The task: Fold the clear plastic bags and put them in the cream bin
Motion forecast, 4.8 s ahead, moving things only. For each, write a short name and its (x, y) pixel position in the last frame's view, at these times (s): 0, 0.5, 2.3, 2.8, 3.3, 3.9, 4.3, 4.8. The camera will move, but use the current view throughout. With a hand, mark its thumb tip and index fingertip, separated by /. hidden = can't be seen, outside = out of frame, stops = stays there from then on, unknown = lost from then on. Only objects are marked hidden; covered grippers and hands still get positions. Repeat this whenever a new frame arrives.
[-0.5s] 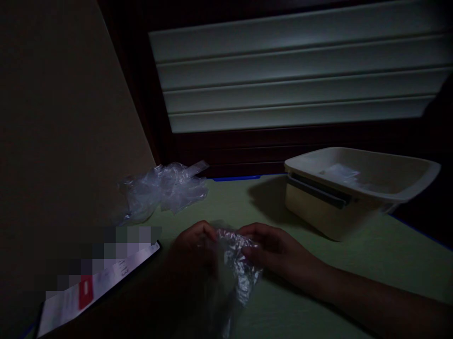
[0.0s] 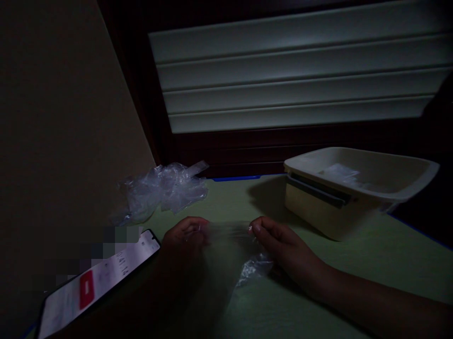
clear plastic bag: (228, 264) (248, 259) (245, 253) (240, 256) (241, 274) (234, 277) (276, 290) (267, 292)
left hand: (203, 231)/(207, 227) (215, 230)/(208, 219) unknown
right hand: (249, 224)/(253, 240) (264, 219)/(272, 229) (262, 215)/(263, 223) (267, 208)/(270, 227) (259, 222)/(264, 244) (253, 240)/(259, 248) (285, 221)/(286, 224) (274, 229)/(268, 224)

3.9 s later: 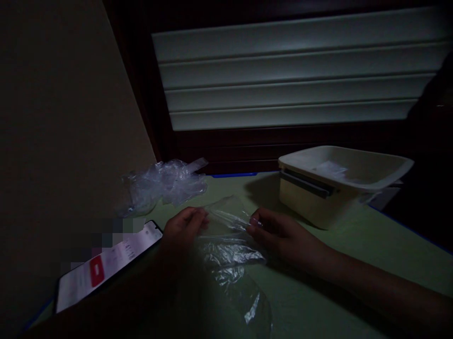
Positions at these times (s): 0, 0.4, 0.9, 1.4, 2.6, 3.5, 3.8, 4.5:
clear plastic bag: (230, 259) (266, 266) (259, 274) (253, 273) (249, 266) (252, 258) (251, 260) (248, 255)
left hand: (206, 208)/(207, 218) (214, 214)/(212, 222) (202, 213)/(197, 218) (227, 261)/(222, 227) (229, 257)/(213, 223) (230, 258)/(219, 219) (231, 268)/(222, 227) (225, 253)/(225, 227)
right hand: (248, 227)/(253, 235) (274, 206)/(276, 211) (267, 219)/(262, 215) (252, 230)/(243, 205) (222, 226)/(213, 210) (240, 200)/(239, 184) (238, 231)/(235, 211) (269, 246)/(260, 240)

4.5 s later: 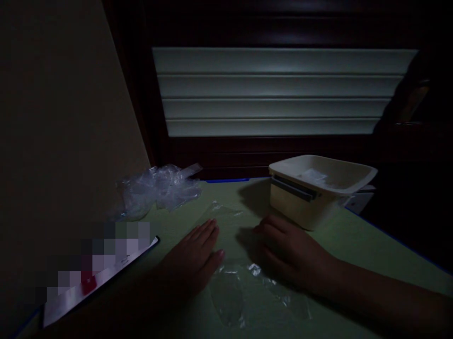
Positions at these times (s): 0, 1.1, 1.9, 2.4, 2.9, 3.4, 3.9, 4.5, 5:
clear plastic bag: (242, 256) (243, 239) (239, 238) (237, 239) (236, 242) (234, 240) stops
left hand: (220, 255)/(220, 231) (219, 269)/(221, 270) unknown
right hand: (261, 246)/(253, 242) (243, 258)/(239, 265) (238, 263)/(243, 275) (236, 256)/(238, 263) (238, 250)/(232, 243) (253, 250)/(238, 249) (256, 254)/(247, 259) (258, 263)/(247, 273) (254, 266)/(249, 270)

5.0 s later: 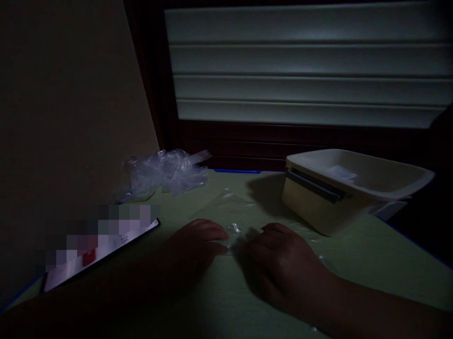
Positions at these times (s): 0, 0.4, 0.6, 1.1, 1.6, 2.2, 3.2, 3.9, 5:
clear plastic bag: (239, 232) (238, 231) (238, 231) (238, 227) (237, 227) (240, 237) (238, 246) (238, 244) (236, 247)
left hand: (211, 251)/(231, 255) (222, 259)/(233, 264) (216, 256)/(232, 262) (213, 253)/(230, 255) (209, 256)/(218, 260) (212, 259)/(220, 264) (226, 265)/(222, 275) (225, 261)/(221, 266) (223, 255)/(229, 261)
right hand: (256, 265)/(249, 267) (251, 272)/(238, 274) (252, 271)/(236, 268) (249, 263)/(232, 259) (242, 257)/(233, 253) (247, 277)/(253, 278) (275, 301)/(248, 281) (246, 256)/(247, 261) (250, 265)/(242, 271)

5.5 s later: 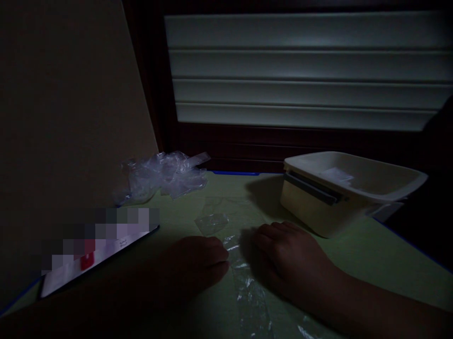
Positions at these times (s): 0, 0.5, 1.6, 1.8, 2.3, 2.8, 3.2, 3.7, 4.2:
clear plastic bag: (241, 254) (240, 252) (235, 250) (236, 250) (235, 251) (234, 250) (234, 249) (231, 251) (233, 253)
left hand: (223, 267)/(226, 279) (224, 267)/(232, 267) unknown
right hand: (261, 255)/(258, 257) (254, 288)/(251, 295) (242, 272)/(245, 282) (241, 268)/(246, 277) (244, 258)/(249, 244) (246, 251)/(238, 245) (242, 275)/(220, 258) (236, 293)/(230, 237) (240, 287)/(237, 240)

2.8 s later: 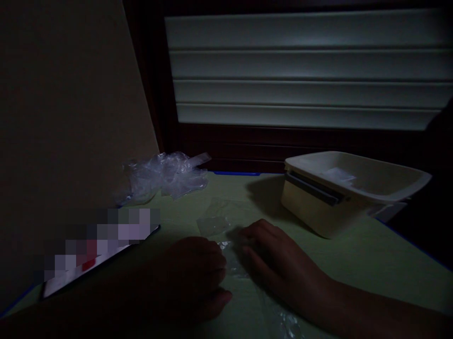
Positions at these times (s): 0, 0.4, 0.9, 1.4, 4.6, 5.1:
left hand: (228, 293)/(217, 283) (225, 269)/(216, 269) (226, 278)/(217, 274) (227, 279)/(219, 272) (228, 291)/(219, 278) (227, 276)/(218, 271)
right hand: (247, 252)/(239, 246) (243, 276)/(221, 258) (237, 294)/(231, 237) (241, 288)/(238, 240) (244, 260)/(243, 219) (253, 259)/(240, 262)

